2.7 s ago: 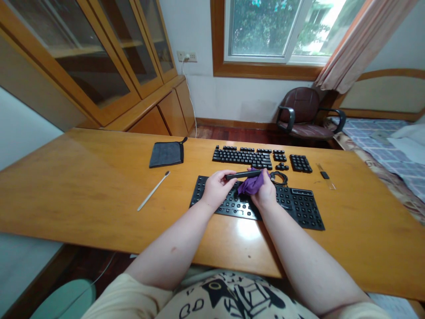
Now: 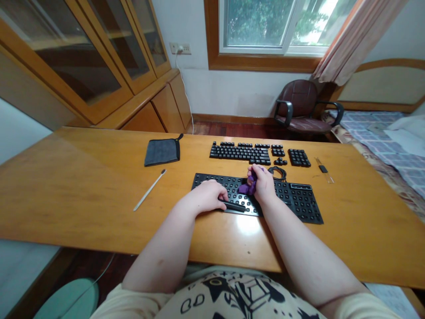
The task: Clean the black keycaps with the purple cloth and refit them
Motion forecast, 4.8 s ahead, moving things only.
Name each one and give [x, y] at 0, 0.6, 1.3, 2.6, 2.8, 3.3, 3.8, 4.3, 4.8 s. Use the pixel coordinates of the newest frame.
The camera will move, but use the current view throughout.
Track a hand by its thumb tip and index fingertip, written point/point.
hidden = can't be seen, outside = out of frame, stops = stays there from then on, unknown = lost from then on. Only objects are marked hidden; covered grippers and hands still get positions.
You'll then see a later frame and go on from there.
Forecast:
left hand: [225, 209]/[227, 203] [223, 207]/[225, 202] [223, 208]/[224, 202] [223, 212]/[223, 204] [225, 213]/[224, 204] [229, 206]/[229, 182] [226, 180]/[226, 174] [218, 173]/[222, 171] [239, 195]/[236, 176]

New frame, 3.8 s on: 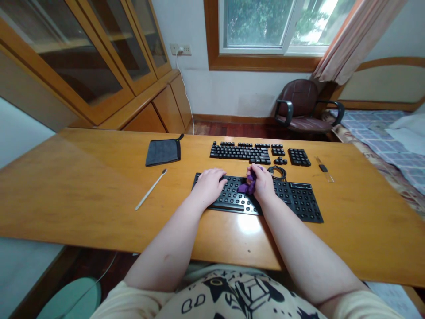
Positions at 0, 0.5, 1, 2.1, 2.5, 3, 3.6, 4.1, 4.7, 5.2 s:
purple cloth: [248, 183] [248, 184] [251, 183] [268, 160] [255, 160] [254, 166] [242, 174] [246, 165] [238, 171] [236, 173]
small black keycap: [252, 162] [252, 162] [252, 162] [252, 162] [252, 161] [250, 165] [233, 169] stops
black keyboard base: [256, 197] [256, 197] [255, 197] [241, 194] stops
left hand: [226, 180]/[227, 173] [219, 172]/[223, 170] [239, 194]/[237, 175] [234, 183]/[231, 174] [234, 183]/[230, 174] [234, 182]/[231, 174] [232, 174]/[233, 170] [232, 172]/[232, 168] [231, 172]/[230, 168] [233, 173]/[229, 171]
right hand: [254, 164]/[250, 169] [255, 164]/[251, 168] [259, 163]/[254, 167] [261, 161]/[262, 159] [253, 163]/[253, 158] [251, 166]/[252, 164] [235, 175]/[231, 168] [242, 162]/[242, 160] [239, 166]/[236, 168] [237, 174]/[236, 172]

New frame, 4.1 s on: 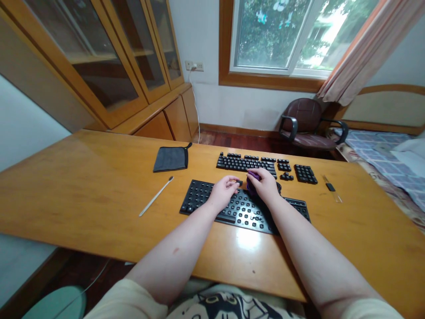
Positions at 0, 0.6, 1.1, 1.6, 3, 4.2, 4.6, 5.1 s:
purple cloth: [253, 178] [245, 184] [243, 186] stops
right hand: [249, 175]/[248, 173] [246, 179]/[242, 180] [244, 187]/[242, 185] [242, 188]/[242, 185] [242, 187]/[239, 182] [241, 192]/[243, 181] [241, 191]/[237, 174] [243, 189]/[238, 175]

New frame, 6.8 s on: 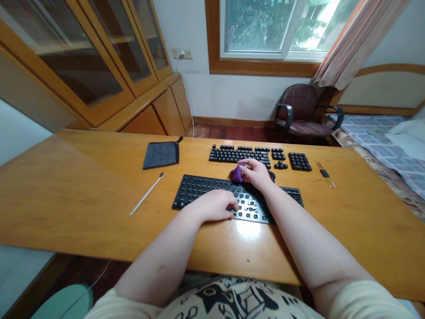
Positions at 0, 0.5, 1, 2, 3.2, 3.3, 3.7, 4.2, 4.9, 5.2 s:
purple cloth: [238, 174] [238, 174] [242, 168] hidden hidden hidden [258, 165] [254, 170] [259, 184] [261, 169]
small black keycap: hidden hidden hidden [257, 163] [256, 162] [256, 162] [256, 163] [247, 169] [237, 175] [241, 177]
left hand: [234, 216]/[237, 212] [234, 216]/[237, 213] [236, 215]/[242, 195] [237, 187]/[240, 185] stops
right hand: [240, 167]/[238, 163] [239, 168]/[237, 165] [250, 160]/[247, 160] [258, 167]/[259, 163] [255, 167]/[257, 161] [255, 167]/[257, 161] [256, 168]/[257, 166] [248, 172]/[249, 168] [266, 175]/[263, 173] [262, 172]/[270, 169]

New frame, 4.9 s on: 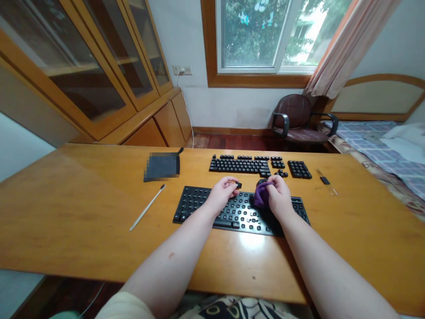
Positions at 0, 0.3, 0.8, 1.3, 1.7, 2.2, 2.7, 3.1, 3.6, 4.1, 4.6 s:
purple cloth: [261, 193] [262, 178] [247, 192] [244, 194] [247, 194] stops
small black keycap: [238, 185] [242, 187] [243, 185] [244, 187] [246, 190] [245, 188] [242, 186] [244, 187] stops
left hand: [237, 184]/[237, 182] [243, 190]/[244, 184] [244, 190]/[243, 183] [244, 190]/[241, 187] [245, 192]/[242, 188] [244, 191]/[243, 186] [241, 189]/[241, 183] [246, 193]/[245, 183] [243, 190]/[244, 183] [244, 192]/[243, 181] [245, 193]/[244, 180]
right hand: [267, 184]/[264, 182] [263, 181]/[271, 178] [249, 192]/[252, 184] [247, 194]/[244, 188] [249, 192]/[250, 195] [249, 190]/[249, 191] [249, 189]/[249, 189] [249, 190]/[248, 186] [248, 193]/[246, 186] [251, 190]/[250, 191] [250, 189]/[250, 189]

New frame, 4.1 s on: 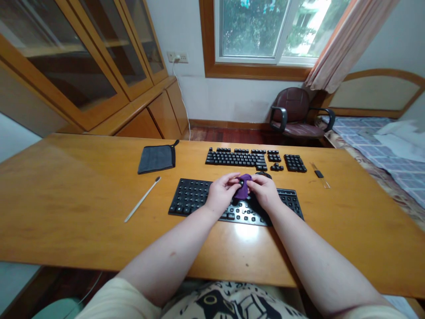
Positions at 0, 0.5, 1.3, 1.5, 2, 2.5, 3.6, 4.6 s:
purple cloth: [243, 188] [244, 187] [247, 189] [243, 188] [247, 186] [254, 179] stops
small black keycap: [241, 182] [241, 181] [242, 185] [242, 184] [242, 181] [238, 182] [240, 211] [239, 214]
left hand: [240, 185]/[239, 174] [241, 186]/[240, 173] [241, 189]/[240, 175] [239, 189]/[240, 177] [240, 186]/[241, 178] [239, 183]/[242, 178] [241, 216]/[245, 213] [239, 220]/[244, 217]
right hand: [247, 183]/[246, 184] [246, 182]/[246, 182] [246, 181]/[246, 180] [242, 186]/[245, 181] [247, 181]/[255, 182] [258, 172]/[261, 174] stops

